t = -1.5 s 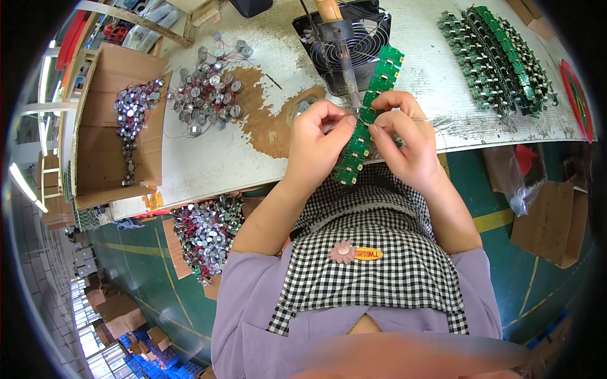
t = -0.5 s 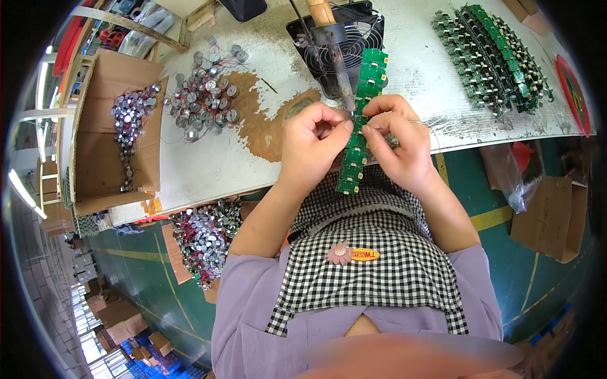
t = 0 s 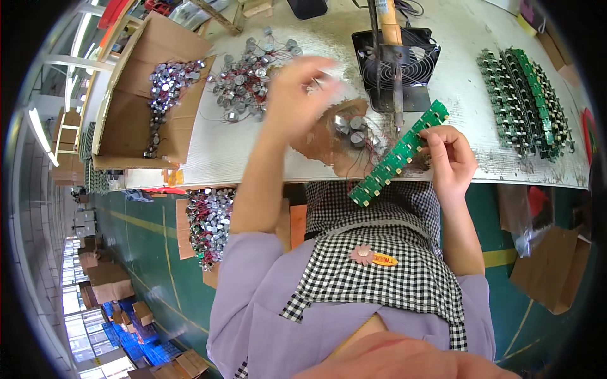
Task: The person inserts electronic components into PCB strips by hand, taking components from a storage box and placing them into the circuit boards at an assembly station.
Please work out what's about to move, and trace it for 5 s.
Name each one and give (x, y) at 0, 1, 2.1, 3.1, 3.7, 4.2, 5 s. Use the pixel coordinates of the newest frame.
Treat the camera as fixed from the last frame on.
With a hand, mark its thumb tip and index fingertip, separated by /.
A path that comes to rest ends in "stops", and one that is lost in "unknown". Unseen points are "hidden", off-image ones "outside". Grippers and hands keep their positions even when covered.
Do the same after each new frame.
green PCB strip: (399, 154) (396, 158) (394, 156) (396, 157) (394, 156) (391, 168) (391, 172)
thin solder wire: (423, 134) (413, 136) (408, 152) (409, 152) (401, 148) hidden hidden
left hand: (339, 90)/(336, 74) (257, 77)/(255, 78) (379, 146)/(376, 146) (388, 143)/(382, 143) (387, 141)/(381, 142) (298, 98)/(285, 83) (234, 91)/(230, 91)
right hand: (433, 136)/(431, 139) (424, 134)/(422, 138) (410, 156)/(414, 157) (411, 156)/(416, 157) (402, 153)/(409, 149) (431, 140)/(429, 141) (426, 150)/(426, 151)

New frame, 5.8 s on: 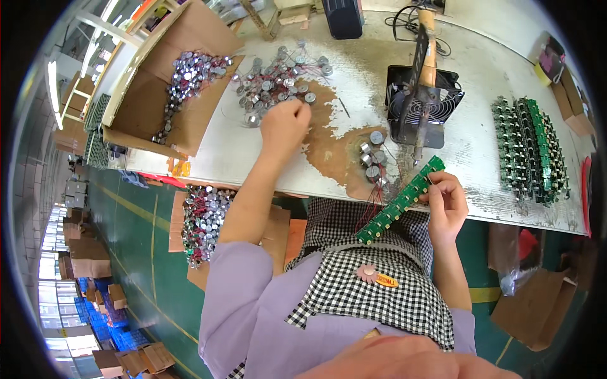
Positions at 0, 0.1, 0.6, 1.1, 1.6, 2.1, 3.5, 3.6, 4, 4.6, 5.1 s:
left hand: (304, 105)/(297, 114) (296, 87)/(292, 95) (355, 137)/(360, 132) (394, 171)/(393, 170) (403, 177)/(398, 175) (402, 174)/(398, 173) (408, 191)/(405, 187) (408, 195)/(407, 189) (303, 95)/(302, 94) (291, 72)/(288, 62) (364, 160)/(364, 160)
right hand: (434, 187)/(434, 189) (433, 187)/(434, 189) (430, 189)/(432, 190) (424, 190)/(426, 193) (424, 188)/(427, 190) (421, 188)/(426, 189) (428, 190)/(433, 191) (436, 185)/(438, 188) (436, 180)/(438, 186) (435, 178)/(436, 184) (431, 183)/(434, 185)

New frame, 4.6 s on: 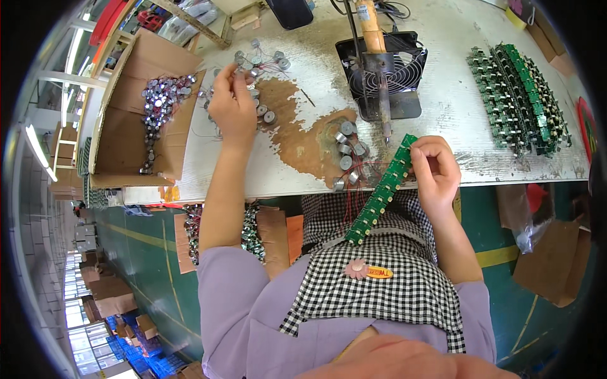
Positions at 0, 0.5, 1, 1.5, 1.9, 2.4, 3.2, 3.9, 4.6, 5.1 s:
green PCB strip: (382, 190) (380, 186) (376, 189) (377, 179) (377, 187) (371, 189) (377, 191) (376, 190) (368, 193) (369, 193)
thin solder wire: hidden (406, 153) (402, 164) (398, 150) (397, 156) (401, 152) (408, 147) (414, 150) (395, 164) (398, 162)
left hand: (243, 76)/(238, 67) (332, 148)/(334, 147) (377, 156)/(374, 157) (378, 143)/(376, 146) (380, 150)/(379, 150) (376, 149)/(373, 152) (285, 113)/(280, 111) (296, 126)/(295, 124) (357, 158)/(356, 156) (378, 149)/(375, 151)
right hand: (416, 150)/(418, 156) (413, 157)/(415, 158) (406, 169)/(409, 171) (404, 154)/(407, 154) (402, 161)/(404, 163) (399, 160)/(400, 162) (415, 148)/(415, 151) (421, 152)/(419, 155) (400, 169)/(404, 170) (402, 166)/(406, 168)

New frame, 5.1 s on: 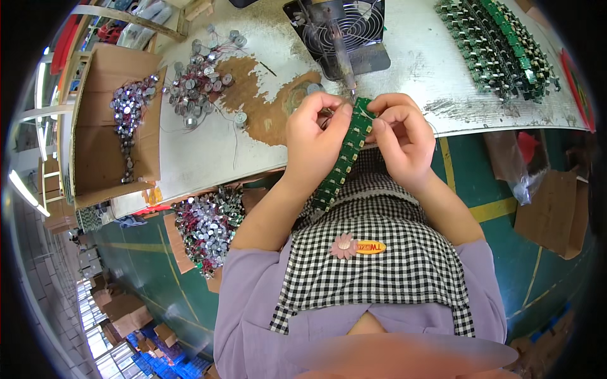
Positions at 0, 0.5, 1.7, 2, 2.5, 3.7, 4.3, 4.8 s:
green PCB strip: (345, 156) (345, 154) (345, 162) (348, 161) (316, 162) (232, 136) (226, 130) (244, 131)
thin solder wire: (371, 117) (363, 110) (364, 117) hidden hidden hidden hidden (320, 148)
left hand: (347, 108)/(344, 111) (345, 101)/(339, 106) (350, 108)/(346, 109) (301, 115)/(293, 99) (266, 176)/(271, 170) (241, 146)/(219, 138) (232, 138)/(244, 124) (243, 135)/(257, 126)
right hand: (376, 121)/(380, 123) (369, 115)/(373, 116) (368, 121)/(375, 120) (377, 113)/(385, 110) (396, 115)/(400, 107) (250, 163)/(265, 152) (235, 123)/(254, 118) (257, 150)/(269, 151)

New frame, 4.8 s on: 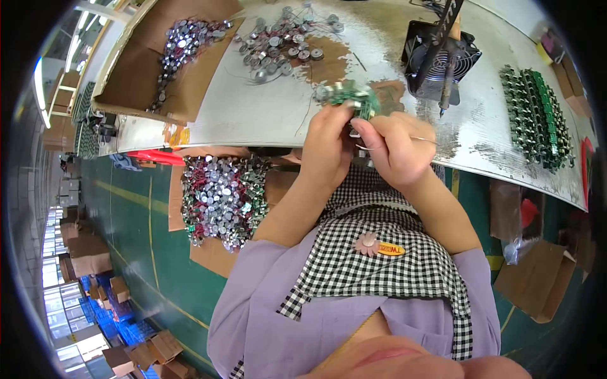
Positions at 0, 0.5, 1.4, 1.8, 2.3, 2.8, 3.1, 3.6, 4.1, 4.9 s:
green PCB strip: (349, 99) (340, 102) (214, 168) (159, 198) hidden hidden hidden hidden hidden hidden
green PCB strip: hidden hidden hidden hidden hidden hidden hidden (477, 145) (465, 133) (463, 105)
left hand: (339, 103)/(354, 101) (336, 99)/(345, 97) (242, 167)/(247, 163) (180, 183)/(177, 182) (380, 171)/(376, 183) (431, 188)/(428, 193) (441, 187)/(438, 192) (456, 155)/(456, 165) (340, 69)/(336, 61) (305, 37)/(302, 35)
right hand: (362, 119)/(373, 124) (358, 126)/(362, 118) (366, 141)/(369, 132) (351, 163)/(352, 153) (379, 188)/(385, 179) (540, 154)/(544, 155) (545, 155)/(549, 156) (465, 191)/(475, 184) (470, 163)/(466, 168) (459, 128)/(459, 130)

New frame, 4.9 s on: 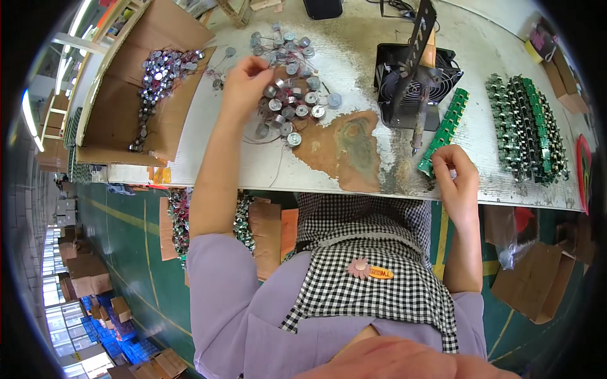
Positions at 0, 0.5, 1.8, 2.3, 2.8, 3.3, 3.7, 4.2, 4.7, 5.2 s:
green PCB strip: (445, 132) (446, 131) (459, 132) (460, 133) (461, 120) (461, 120) (459, 131) (463, 123) (457, 127) (453, 142)
left hand: (274, 68)/(271, 65) (322, 107)/(321, 100) (386, 164)/(386, 164) (400, 162)/(397, 159) (404, 157)/(401, 155) (404, 156)/(401, 155) (401, 161)/(399, 160) (400, 149)/(398, 150) (401, 147)/(396, 150) (405, 168)/(397, 164)
right hand: (440, 157)/(440, 159) (441, 161)/(440, 159) (424, 179)/(431, 182) (426, 180)/(433, 182) (427, 174)/(434, 175) (425, 173)/(433, 175) (424, 180)/(432, 184) (422, 172)/(429, 175) (419, 171)/(427, 174) (433, 180)/(435, 181)

